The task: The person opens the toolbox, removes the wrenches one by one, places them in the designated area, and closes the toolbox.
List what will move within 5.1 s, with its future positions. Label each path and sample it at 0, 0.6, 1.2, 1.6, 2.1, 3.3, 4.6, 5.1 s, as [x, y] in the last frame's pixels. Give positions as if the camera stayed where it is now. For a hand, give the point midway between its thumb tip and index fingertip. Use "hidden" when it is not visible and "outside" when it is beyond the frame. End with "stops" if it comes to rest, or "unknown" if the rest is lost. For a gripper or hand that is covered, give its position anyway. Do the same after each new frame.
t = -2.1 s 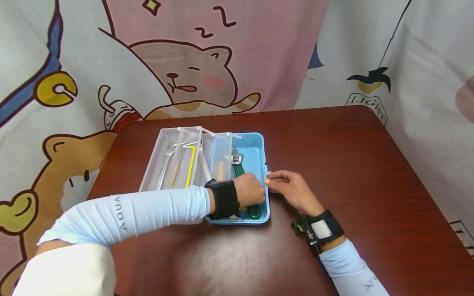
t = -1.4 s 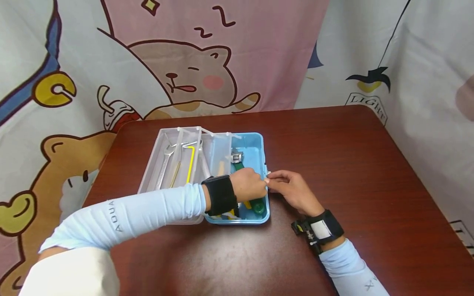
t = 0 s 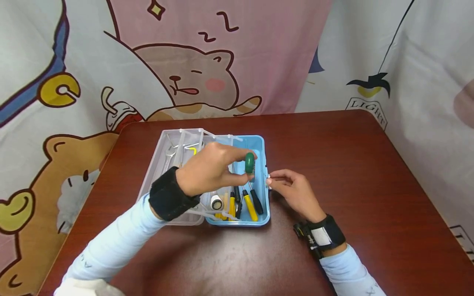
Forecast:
green-handled adjustable wrench: [250, 169] [262, 164] [276, 171] [273, 173] [289, 163] [287, 160] [321, 167] [332, 171]
left hand: [250, 173] [262, 170] [277, 183] [276, 182] [203, 158] [98, 186] [110, 187] [108, 187]
right hand: [268, 179] [274, 174] [275, 179] [271, 183] [282, 177] [287, 170] [324, 172] [333, 177]

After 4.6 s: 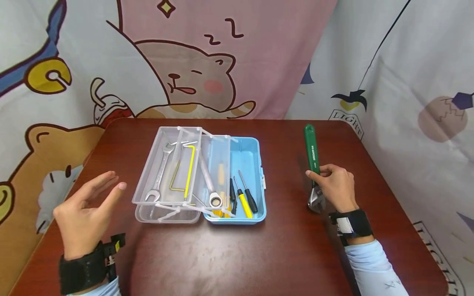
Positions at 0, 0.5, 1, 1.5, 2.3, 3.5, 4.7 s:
green-handled adjustable wrench: [314, 168] [322, 172] [324, 175] stops
left hand: [111, 181] [109, 180] [110, 181] [112, 181] [117, 182] [184, 179] [210, 193]
right hand: [315, 173] [322, 177] [325, 182] [327, 186] [326, 184] [281, 182] [278, 184]

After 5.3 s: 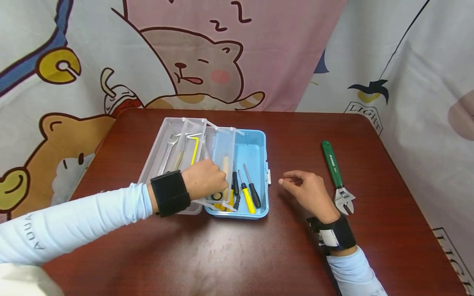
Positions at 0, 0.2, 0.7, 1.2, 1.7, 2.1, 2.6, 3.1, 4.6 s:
silver double ring wrench: [209, 167] [209, 167] [211, 168] [216, 169] [216, 167] [209, 167] [205, 166] [210, 175] [222, 182]
left hand: [213, 190] [213, 191] [213, 187] [215, 182] [213, 178] [206, 169] [199, 169] [199, 174] [208, 178]
right hand: [283, 180] [283, 180] [286, 178] [287, 178] [287, 177] [288, 177] [288, 177] [288, 176] [273, 175]

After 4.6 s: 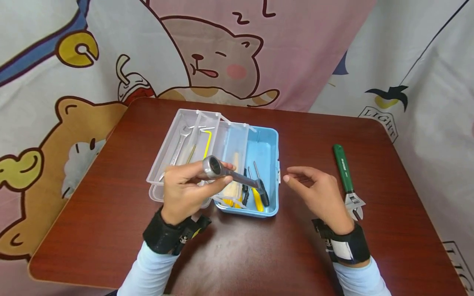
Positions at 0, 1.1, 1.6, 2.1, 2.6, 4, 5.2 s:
silver double ring wrench: [240, 178] [252, 182] [253, 183] [266, 173] [282, 161] [312, 163] [316, 175]
left hand: [228, 174] [248, 183] [249, 186] [211, 167] [163, 152] [132, 147] [139, 149]
right hand: [287, 175] [255, 190] [255, 194] [265, 186] [281, 173] [311, 167] [314, 179]

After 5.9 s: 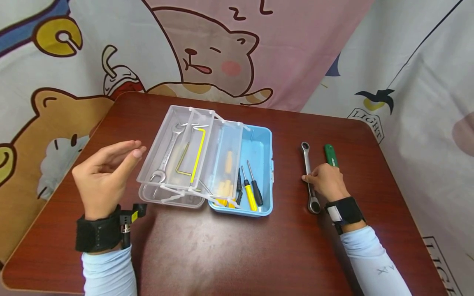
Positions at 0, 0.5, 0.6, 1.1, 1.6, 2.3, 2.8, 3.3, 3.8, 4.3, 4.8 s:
left hand: [132, 148] [133, 148] [133, 148] [135, 148] [149, 154] [158, 157] [167, 159] [169, 159] [168, 158] [170, 155] [170, 148]
right hand: [308, 182] [308, 183] [308, 183] [308, 183] [299, 174] [293, 176] [297, 178] [299, 178] stops

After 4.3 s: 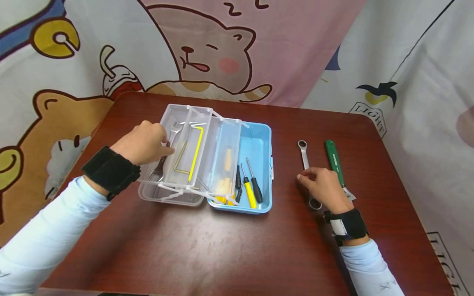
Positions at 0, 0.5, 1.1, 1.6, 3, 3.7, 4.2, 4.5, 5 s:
silver open-end wrench: [167, 149] [167, 150] [168, 149] [167, 147] [204, 150] [233, 159] [252, 165] [260, 166] [260, 168]
left hand: [168, 153] [168, 147] [167, 147] [167, 147] [200, 149] [231, 161] [251, 167] [258, 168] [258, 170]
right hand: [302, 177] [301, 177] [303, 177] [303, 176] [301, 170] [283, 173] [264, 178] [255, 182] [257, 181]

